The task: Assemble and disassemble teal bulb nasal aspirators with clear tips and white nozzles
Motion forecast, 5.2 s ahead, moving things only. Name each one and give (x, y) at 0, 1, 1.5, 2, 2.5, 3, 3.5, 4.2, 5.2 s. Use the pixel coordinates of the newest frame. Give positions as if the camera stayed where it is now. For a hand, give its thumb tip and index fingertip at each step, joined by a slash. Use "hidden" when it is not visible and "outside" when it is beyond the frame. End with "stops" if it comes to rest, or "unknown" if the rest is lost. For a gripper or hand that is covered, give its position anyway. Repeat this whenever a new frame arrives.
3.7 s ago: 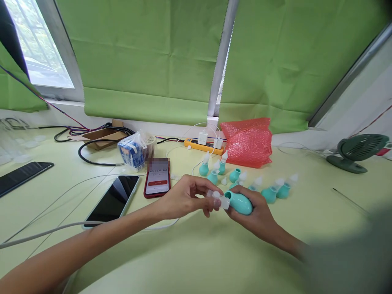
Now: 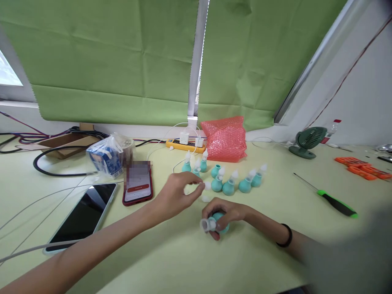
teal aspirator bulb: (220, 223) (217, 212) (227, 217) (226, 218) (229, 221) (230, 215) (229, 211) (224, 219) (225, 232)
clear aspirator tube: (208, 225) (205, 204) (206, 200) (208, 203) (209, 211) (214, 206) (212, 210) (210, 207) (214, 213)
white aspirator nozzle: (207, 185) (196, 197) (197, 196) (199, 197) (199, 209) (204, 199) (202, 206) (198, 199) (207, 201)
left hand: (203, 185)/(205, 187) (198, 201)/(197, 194) (201, 202)/(200, 193) (200, 195)/(199, 188) (196, 215)/(201, 206) (202, 208)/(202, 198) (203, 213)/(207, 201) (204, 203)/(206, 193) (205, 198)/(217, 207)
right hand: (215, 231)/(208, 230) (206, 212)/(200, 204) (206, 209)/(204, 214) (210, 201)/(204, 214) (208, 222)/(210, 228) (215, 214)/(207, 209) (216, 213)/(209, 199) (207, 218)/(205, 221) (213, 215)/(202, 213)

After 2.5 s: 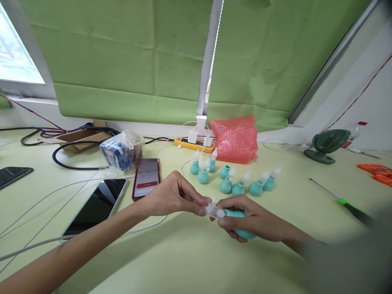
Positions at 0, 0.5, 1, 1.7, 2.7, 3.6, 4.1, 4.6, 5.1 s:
teal aspirator bulb: (241, 225) (242, 219) (241, 214) (235, 223) (237, 236) (243, 153) (241, 171) stops
clear aspirator tube: (218, 212) (224, 208) (221, 212) (220, 209) (225, 215) (247, 143) (246, 152) (245, 164) (245, 164)
white aspirator nozzle: (210, 210) (215, 200) (213, 207) (209, 200) (219, 203) (249, 137) (249, 146) (248, 159) (248, 159)
left hand: (207, 216)/(212, 208) (213, 209)/(213, 199) (214, 215)/(218, 202) (216, 205)/(218, 195) (217, 199)/(229, 210) (183, 205)/(187, 208) (192, 201)/(192, 202) (190, 192)/(191, 194) (194, 191)/(194, 192)
right hand: (219, 224)/(220, 230) (226, 217)/(217, 211) (227, 215)/(220, 201) (218, 220)/(216, 223) (226, 218)/(213, 215) (243, 146)/(246, 136) (242, 164)/(244, 158) (210, 197)/(205, 193) (199, 205)/(195, 201)

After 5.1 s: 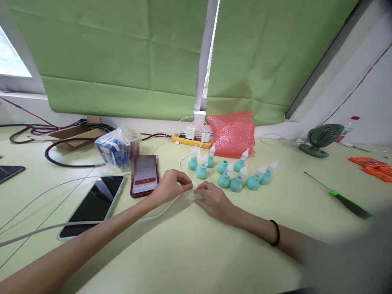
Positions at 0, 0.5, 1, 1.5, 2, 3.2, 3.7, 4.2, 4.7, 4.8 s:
clear aspirator tube: (197, 197) (200, 196) (201, 195) (202, 193) (201, 192) (197, 193) (193, 188) (194, 192) (196, 189) (198, 189)
white aspirator nozzle: (213, 194) (213, 194) (213, 194) (213, 194) (213, 194) (213, 194) (213, 194) (210, 201) stops
left hand: (193, 186)/(193, 188) (196, 193)/(197, 188) (198, 195)/(201, 191) (200, 192)/(203, 187) (198, 195)/(206, 188) (200, 197)/(203, 194) (197, 192)/(199, 185) (196, 196)/(201, 190) (201, 194)/(202, 187) (204, 193)/(204, 186)
right hand: (197, 200)/(193, 196) (201, 199)/(200, 195) (201, 198)/(204, 189) (201, 197)/(206, 187) (201, 195)/(207, 188) (201, 197)/(201, 191) (210, 182)/(207, 180) (213, 204)/(210, 200) (226, 157)/(230, 157) (224, 163)/(228, 161)

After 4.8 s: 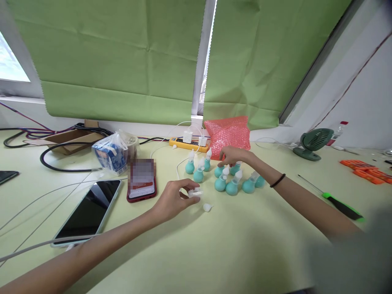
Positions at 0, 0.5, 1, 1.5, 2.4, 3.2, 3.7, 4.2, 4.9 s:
teal aspirator bulb: (219, 171) (199, 181) (191, 213) (174, 190) (182, 185) (176, 175) (176, 181) (181, 185) (183, 194)
clear aspirator tube: (195, 193) (187, 174) (198, 187) (198, 192) (207, 185) (197, 179) (201, 188) (205, 193) (209, 198)
white aspirator nozzle: (207, 207) (207, 207) (207, 207) (207, 207) (207, 207) (204, 211) (214, 188) (218, 194) (223, 200)
left hand: (200, 197)/(201, 190) (185, 170)/(194, 172) (196, 183)/(198, 197) (191, 170)/(190, 186) (201, 195)/(198, 177) (195, 183)/(192, 175) (199, 193)/(197, 183) (202, 197)/(199, 187) (207, 204)/(206, 197)
right hand: (220, 167)/(224, 165) (213, 179)/(209, 173) (194, 192)/(191, 184) (205, 199)/(202, 191) (204, 187)/(201, 184) (208, 207)/(208, 214) (216, 195)/(211, 184) (218, 203)/(208, 189) (223, 210)/(216, 200)

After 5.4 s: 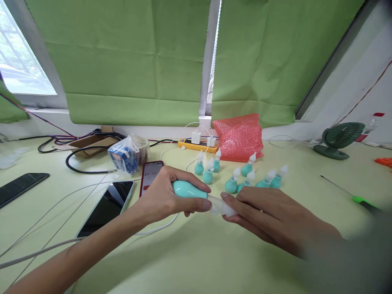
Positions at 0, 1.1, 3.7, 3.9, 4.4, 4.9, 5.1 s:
teal aspirator bulb: (190, 191) (189, 197) (217, 183) (209, 190) (206, 204) (209, 212) (204, 215)
clear aspirator tube: (215, 205) (219, 206) (220, 176) (218, 184) (212, 201) (217, 208) (214, 209)
white aspirator nozzle: (228, 210) (239, 210) (223, 172) (224, 181) (218, 198) (222, 205) (225, 198)
left hand: (212, 210)/(209, 197) (216, 217)/(218, 195) outside/(247, 285) (213, 237)/(217, 231) (213, 208)/(210, 199) (221, 214)/(212, 212) (216, 214)/(210, 208)
right hand: (235, 215)/(224, 202) (232, 221)/(228, 202) (224, 171)/(226, 176) (224, 182)/(228, 187) (224, 193)/(226, 202) (219, 192)/(228, 210) (219, 187)/(228, 206)

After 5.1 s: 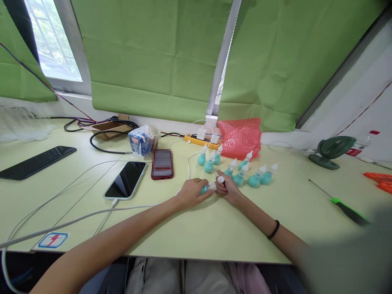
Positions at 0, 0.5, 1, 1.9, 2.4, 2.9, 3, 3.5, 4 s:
teal aspirator bulb: (203, 190) (200, 181) (204, 190) (213, 195) (219, 198) stops
clear aspirator tube: (211, 187) (206, 178) (214, 188) (214, 179) (212, 184) stops
left hand: (213, 190)/(208, 187) (207, 179)/(206, 179) (212, 194)/(210, 190) (212, 183)/(213, 179) (211, 184)/(213, 184) (211, 184)/(213, 185) (210, 184)/(213, 185) (210, 184)/(211, 188) (214, 184)/(211, 186)
right hand: (217, 171)/(223, 186) (210, 180)/(218, 187) (209, 190)/(214, 192) (215, 182)/(214, 182) (215, 181)/(212, 184) stops

